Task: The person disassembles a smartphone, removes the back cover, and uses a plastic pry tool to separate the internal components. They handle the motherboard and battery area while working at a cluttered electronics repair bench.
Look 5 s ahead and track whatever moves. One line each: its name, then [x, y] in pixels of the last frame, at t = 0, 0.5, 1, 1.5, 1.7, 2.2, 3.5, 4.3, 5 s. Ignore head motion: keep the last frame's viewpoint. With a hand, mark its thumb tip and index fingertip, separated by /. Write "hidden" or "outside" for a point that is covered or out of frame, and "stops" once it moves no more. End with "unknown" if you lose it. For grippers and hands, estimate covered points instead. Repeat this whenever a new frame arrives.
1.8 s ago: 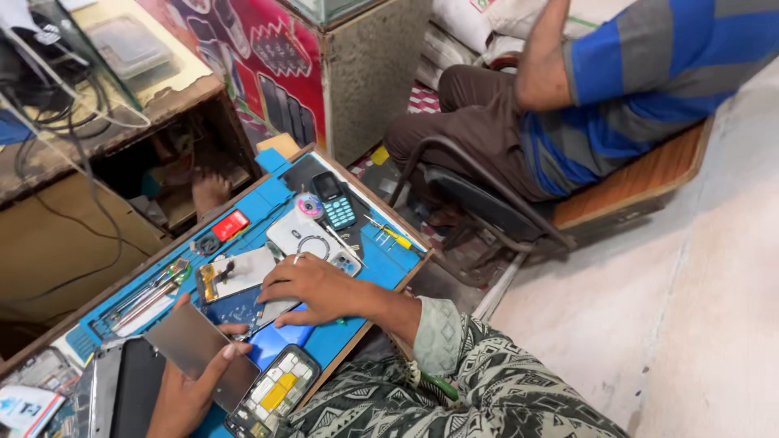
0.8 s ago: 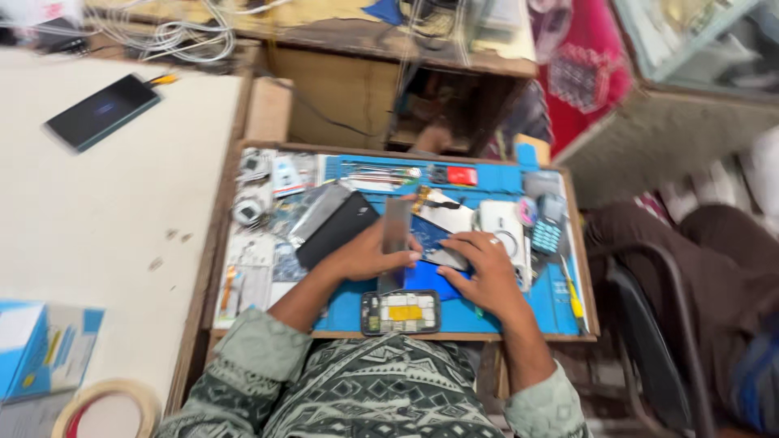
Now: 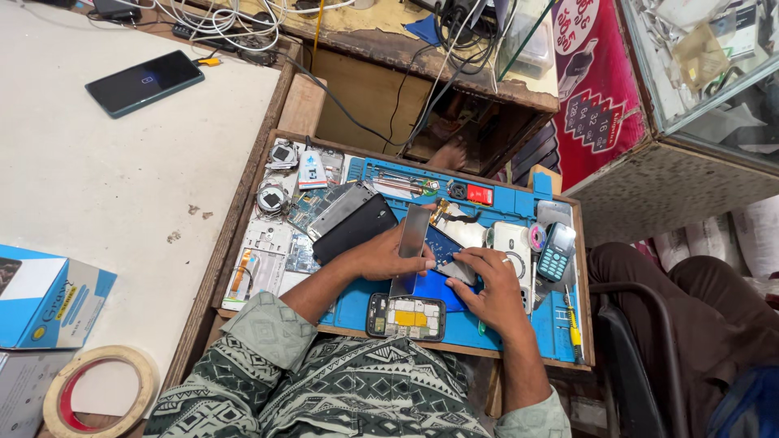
silver-backed phone display panel: [410, 249] [410, 250] [411, 249] [411, 249] [411, 250] [411, 249] [413, 251] [395, 244] [414, 246]
left hand: [430, 267]/[432, 204] [430, 267]/[432, 205] [431, 266]/[433, 205] [432, 266]/[432, 205] [432, 265]/[432, 205] [433, 265]/[432, 204] [434, 267]/[435, 207] [415, 254]/[417, 202] [433, 260]/[432, 206]

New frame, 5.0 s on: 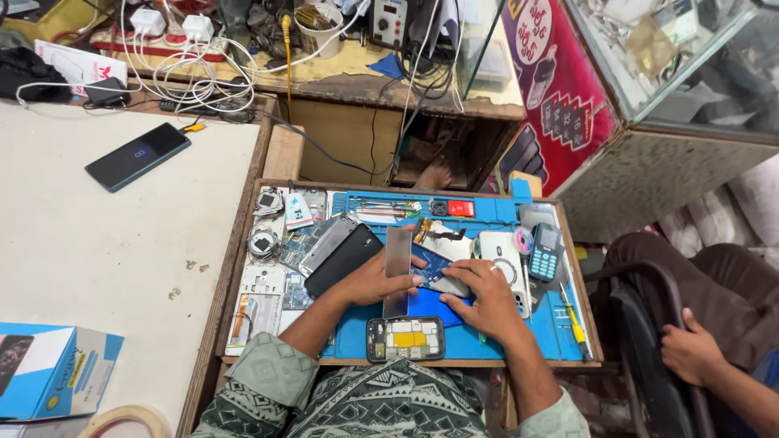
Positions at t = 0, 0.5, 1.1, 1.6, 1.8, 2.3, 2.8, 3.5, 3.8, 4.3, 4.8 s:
silver-backed phone display panel: [397, 270] [395, 273] [396, 270] [420, 257] [419, 255] [405, 272] [393, 276] stops
blue phone motherboard: [435, 271] [433, 274] [431, 278] [446, 284] [446, 284] [436, 284] [426, 281] [425, 278] stops
left hand: [416, 281]/[410, 229] [416, 284]/[408, 229] [417, 284]/[413, 246] [437, 282]/[435, 231] [435, 283]/[430, 231] [425, 291]/[418, 239] [414, 288]/[407, 233] stops

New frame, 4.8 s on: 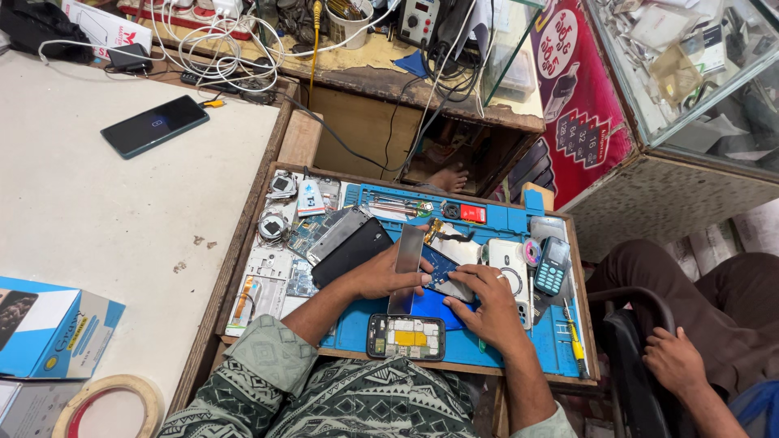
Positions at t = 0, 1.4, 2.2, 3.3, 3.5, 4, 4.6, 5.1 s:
silver-backed phone display panel: [405, 268] [405, 267] [406, 267] [379, 262] [377, 265] [393, 267] stops
blue phone motherboard: [442, 273] [443, 272] [443, 272] [429, 266] [426, 268] [435, 268] [437, 275] [435, 275]
left hand: [426, 280]/[424, 226] [426, 277]/[423, 225] [427, 277]/[424, 225] [399, 268]/[401, 222] [397, 269]/[401, 232] [410, 273]/[411, 226] [419, 282]/[419, 228] [418, 282]/[417, 227]

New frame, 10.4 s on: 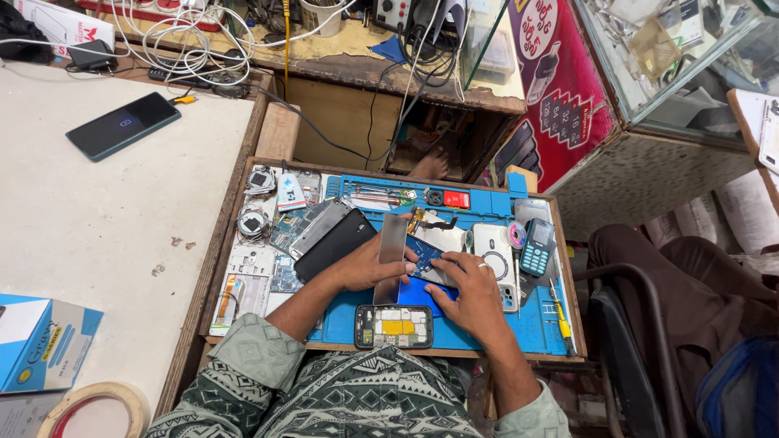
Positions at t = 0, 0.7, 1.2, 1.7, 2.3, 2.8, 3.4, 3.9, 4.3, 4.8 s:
silver-backed phone display panel: [389, 258] [390, 258] [390, 257] [390, 258] [392, 258] [368, 259] [363, 258] [385, 258] [386, 257] [389, 264]
left hand: [411, 268]/[407, 215] [412, 268]/[407, 215] [411, 269]/[407, 216] [411, 269]/[407, 214] [412, 270]/[409, 216] [384, 269]/[393, 242] [382, 263]/[384, 218] [401, 257]/[403, 220] [407, 263]/[409, 229] [408, 270]/[408, 225]

